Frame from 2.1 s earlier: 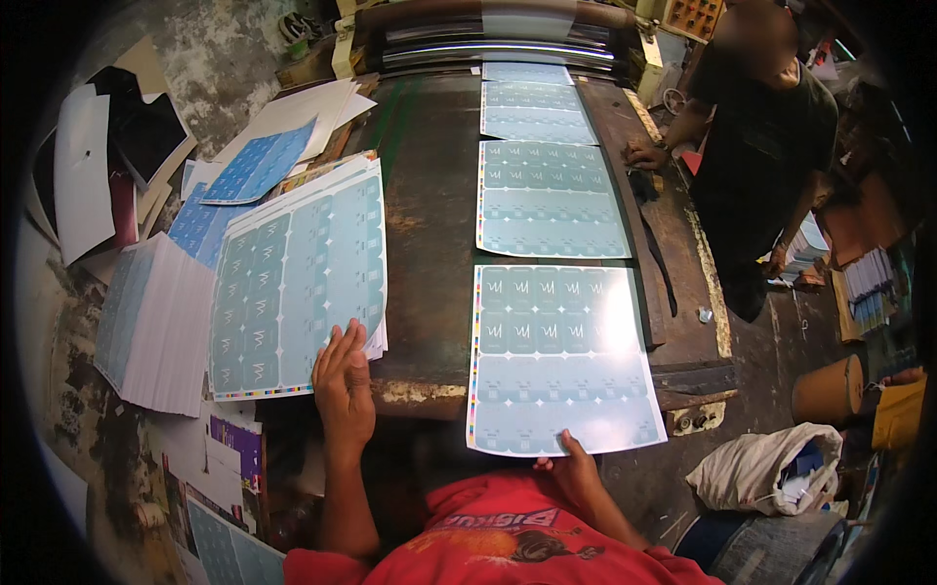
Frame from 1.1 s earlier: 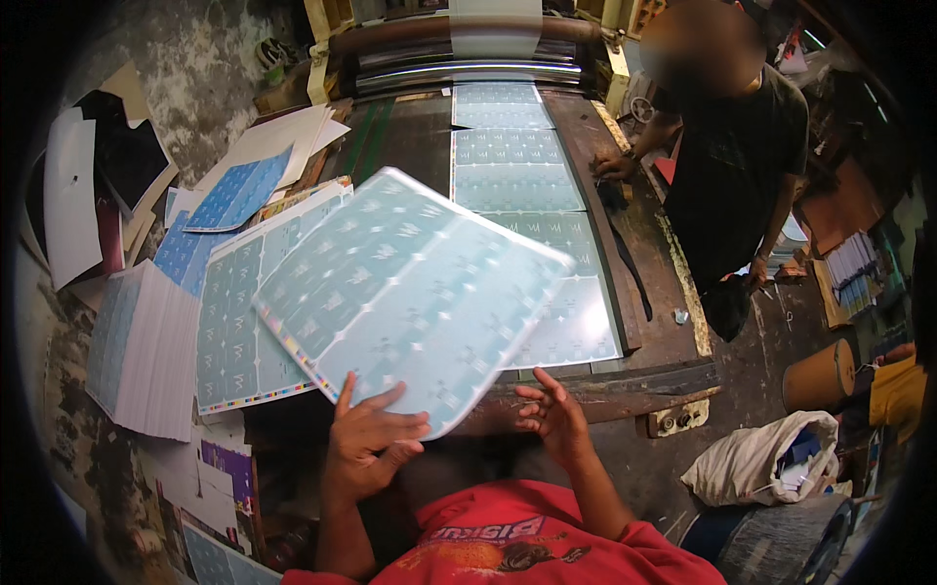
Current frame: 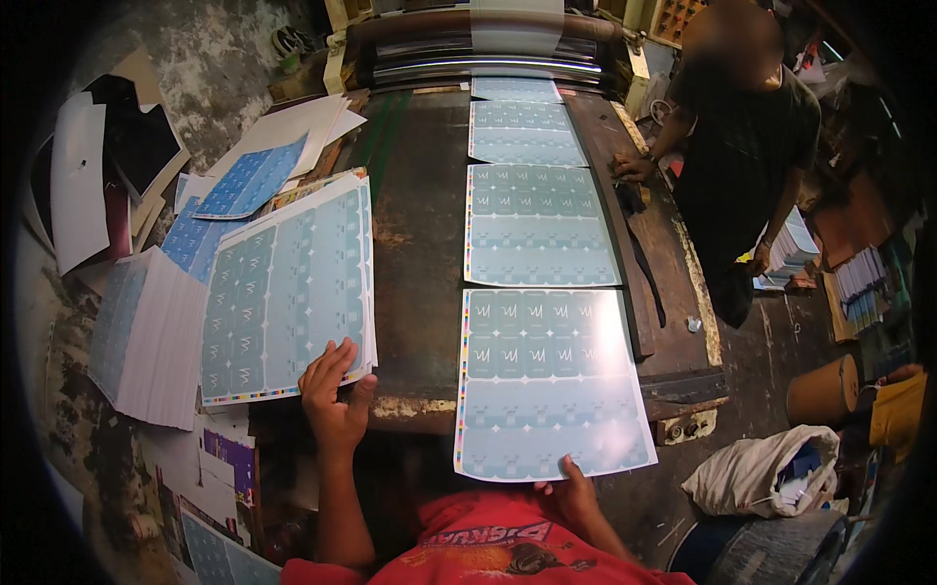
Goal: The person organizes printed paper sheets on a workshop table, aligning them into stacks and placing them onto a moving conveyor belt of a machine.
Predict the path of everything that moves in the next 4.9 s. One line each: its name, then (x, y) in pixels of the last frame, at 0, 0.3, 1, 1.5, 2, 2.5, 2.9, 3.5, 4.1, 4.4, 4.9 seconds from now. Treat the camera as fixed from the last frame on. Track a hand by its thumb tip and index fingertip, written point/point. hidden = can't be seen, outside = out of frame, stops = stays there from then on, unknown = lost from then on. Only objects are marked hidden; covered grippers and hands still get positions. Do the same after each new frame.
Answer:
teal printed sheet: (550, 383) (547, 352) (500, 97) stops
teal printed sheet: (288, 292) (280, 297) (376, 285) (530, 374) (545, 396) (540, 341) (497, 154) stops
teal printed sheet: hidden hidden (287, 297) (287, 297) (287, 297) (278, 301) (344, 291) (528, 386) (549, 399) (542, 365) (533, 331)
teal printed sheet: hidden hidden hidden hidden hidden hidden (284, 296) (284, 296) (284, 296) (282, 296) (264, 295)
stack of teal printed sheets: (288, 292) (288, 292) (288, 292) (288, 292) (288, 292) (288, 292) (288, 292) (288, 292) (288, 292) (282, 299) (265, 298)
left hand: (367, 371)/(355, 351) (351, 355)/(351, 348) (389, 393)/(399, 398) (398, 390)/(369, 353) (370, 374)/(350, 349) (335, 354)/(342, 345) (368, 389)/(385, 390) (388, 388)/(357, 352) (367, 367)/(342, 343) (353, 355)/(338, 343) (329, 355)/(322, 343)
right hand: (568, 456)/(548, 459) (580, 427)/(552, 432) (588, 410)/(574, 393) (568, 441)/(558, 436) (573, 473)/(550, 481) (586, 422)/(559, 423) (594, 413)/(590, 399) (567, 453)/(557, 450) (574, 476)/(553, 484) (595, 440)/(570, 442) (594, 429)/(593, 421)

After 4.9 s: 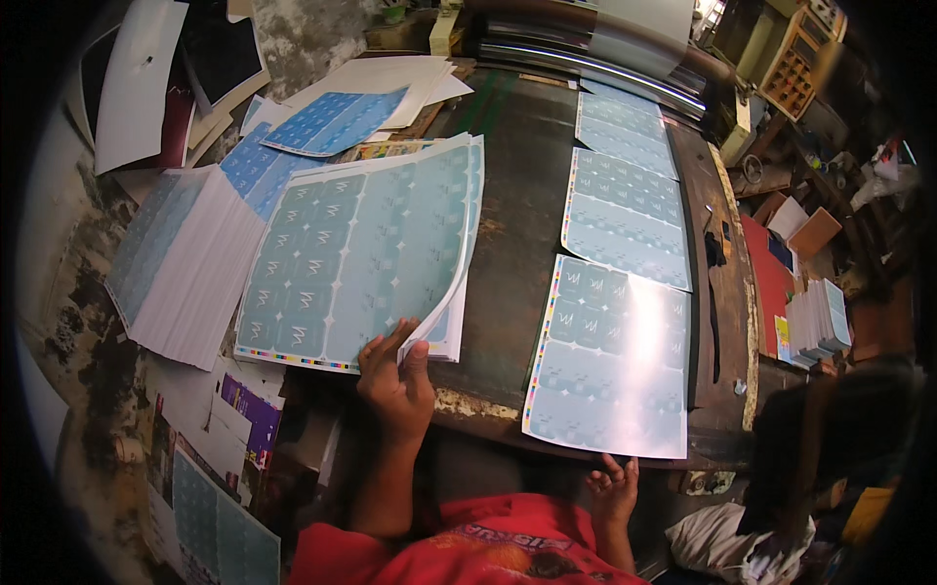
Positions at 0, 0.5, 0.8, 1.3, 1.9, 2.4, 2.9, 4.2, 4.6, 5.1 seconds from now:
teal printed sheet: (612, 358) (757, 177) stops
teal printed sheet: (359, 256) (342, 247) (357, 267) (383, 256) (567, 282) (631, 358) (645, 301) (707, 248) stops
teal printed sheet: hidden hidden hidden hidden (333, 267) (333, 267) (388, 271) (621, 380) (629, 355) (632, 303)
teal printed sheet: hidden hidden hidden hidden hidden hidden hidden (379, 265) (381, 271) (336, 257)
stack of teal printed sheets: (359, 259) (346, 248) (354, 268) (396, 255) (495, 322) stops
left hand: (422, 342)/(413, 325) (424, 338)/(419, 325) (435, 344)/(424, 343) (441, 368)/(434, 345) (502, 432)/(505, 407) (448, 372)/(432, 337) (441, 374)/(432, 344) (465, 394)/(444, 347) (434, 363)/(435, 344) (305, 345)/(327, 322)
right hand: (634, 465)/(631, 455) (501, 153)/(477, 167) (393, 154)/(401, 141) (543, 276)/(549, 256) (605, 367)/(568, 369) (594, 420)/(574, 427) (622, 351)/(598, 358) (588, 445)/(571, 448) (601, 413)/(577, 418) (617, 359)/(592, 361)

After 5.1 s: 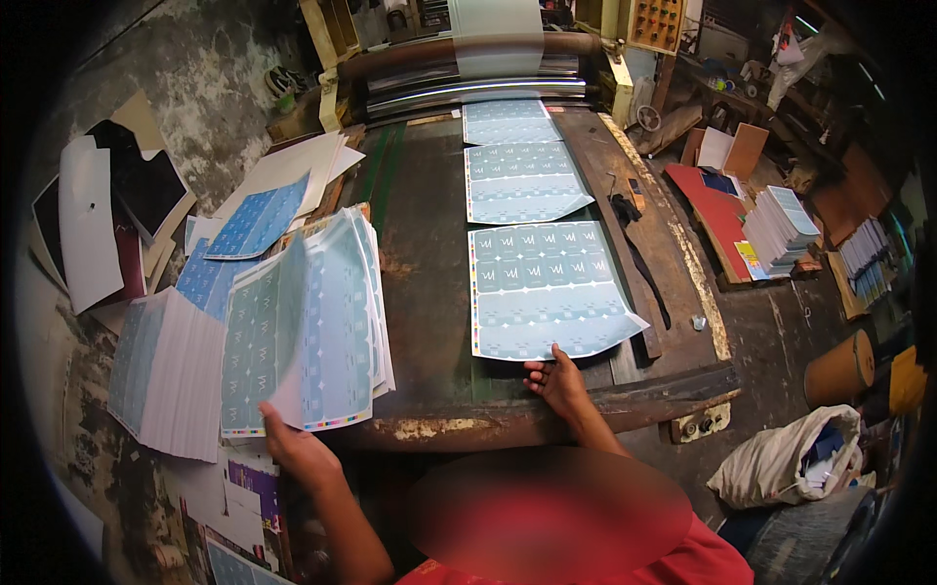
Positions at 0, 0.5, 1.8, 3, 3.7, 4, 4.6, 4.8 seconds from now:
teal printed sheet: (546, 290) (532, 134) stops
teal printed sheet: (271, 333) (456, 328) (540, 310) (513, 124) stops
teal printed sheet: hidden (278, 345) (333, 309) (564, 383) (643, 327) (657, 317) stops
teal printed sheet: hidden hidden hidden (312, 326) (312, 326) (351, 276) (432, 322) (512, 364)
left hand: (266, 405)/(281, 386) (457, 461)/(460, 457) (325, 398)/(325, 389) (367, 393)/(356, 374) (331, 361)/(332, 362) (317, 356)/(321, 359) (385, 445)/(399, 439) (449, 482)/(448, 466)
right hand: (556, 345)/(536, 355) (551, 384)/(530, 371) (562, 383)/(556, 380) (571, 463)/(557, 471) (565, 393)/(553, 390) (560, 395)/(567, 384) (543, 422)/(525, 408) (533, 432)/(512, 433)

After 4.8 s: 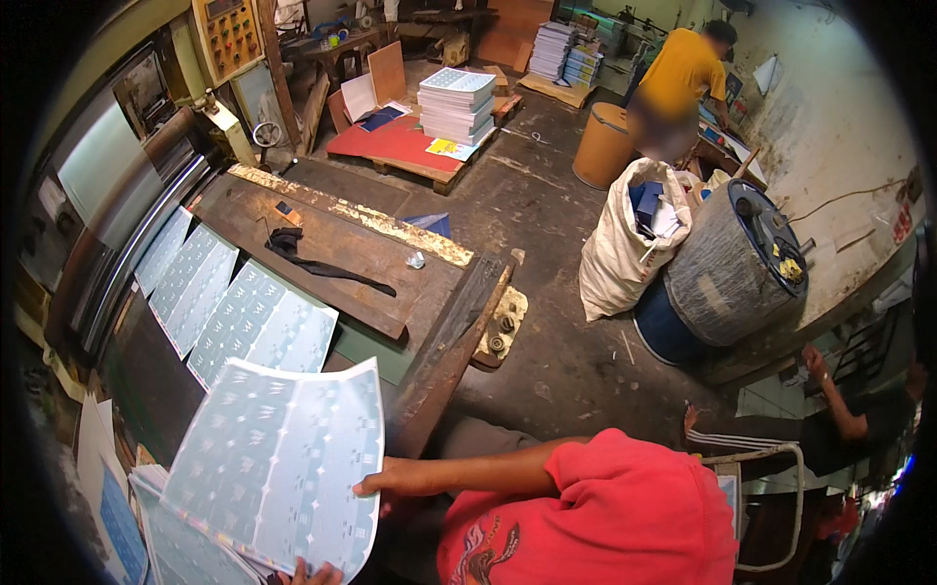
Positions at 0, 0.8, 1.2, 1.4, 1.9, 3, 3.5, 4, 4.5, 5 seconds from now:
teal printed sheet: (278, 461) (326, 420) (287, 379) (280, 371) (155, 272) stops
teal printed sheet: hidden (182, 569) (173, 536) (169, 521) (251, 433) (285, 413) (177, 315) stops
teal printed sheet: hidden hidden hidden hidden hidden (175, 577) (182, 508) (327, 442) (338, 437) (328, 414)
left hand: outside/(326, 576) (254, 584)/(240, 582) outside outside (292, 574)/(276, 555) (215, 579)/(219, 568) (302, 573)/(294, 569) (265, 556)/(193, 548) (244, 571)/(227, 561) (235, 574)/(226, 561)
right hand: (353, 487)/(350, 499) (396, 460)/(396, 473) (331, 419)/(329, 432) (328, 423)/(326, 416) (320, 463)/(312, 468) (386, 425)/(382, 440) (367, 429)/(356, 425) (409, 461)/(407, 463) (421, 464)/(423, 475) (404, 445)/(403, 458)

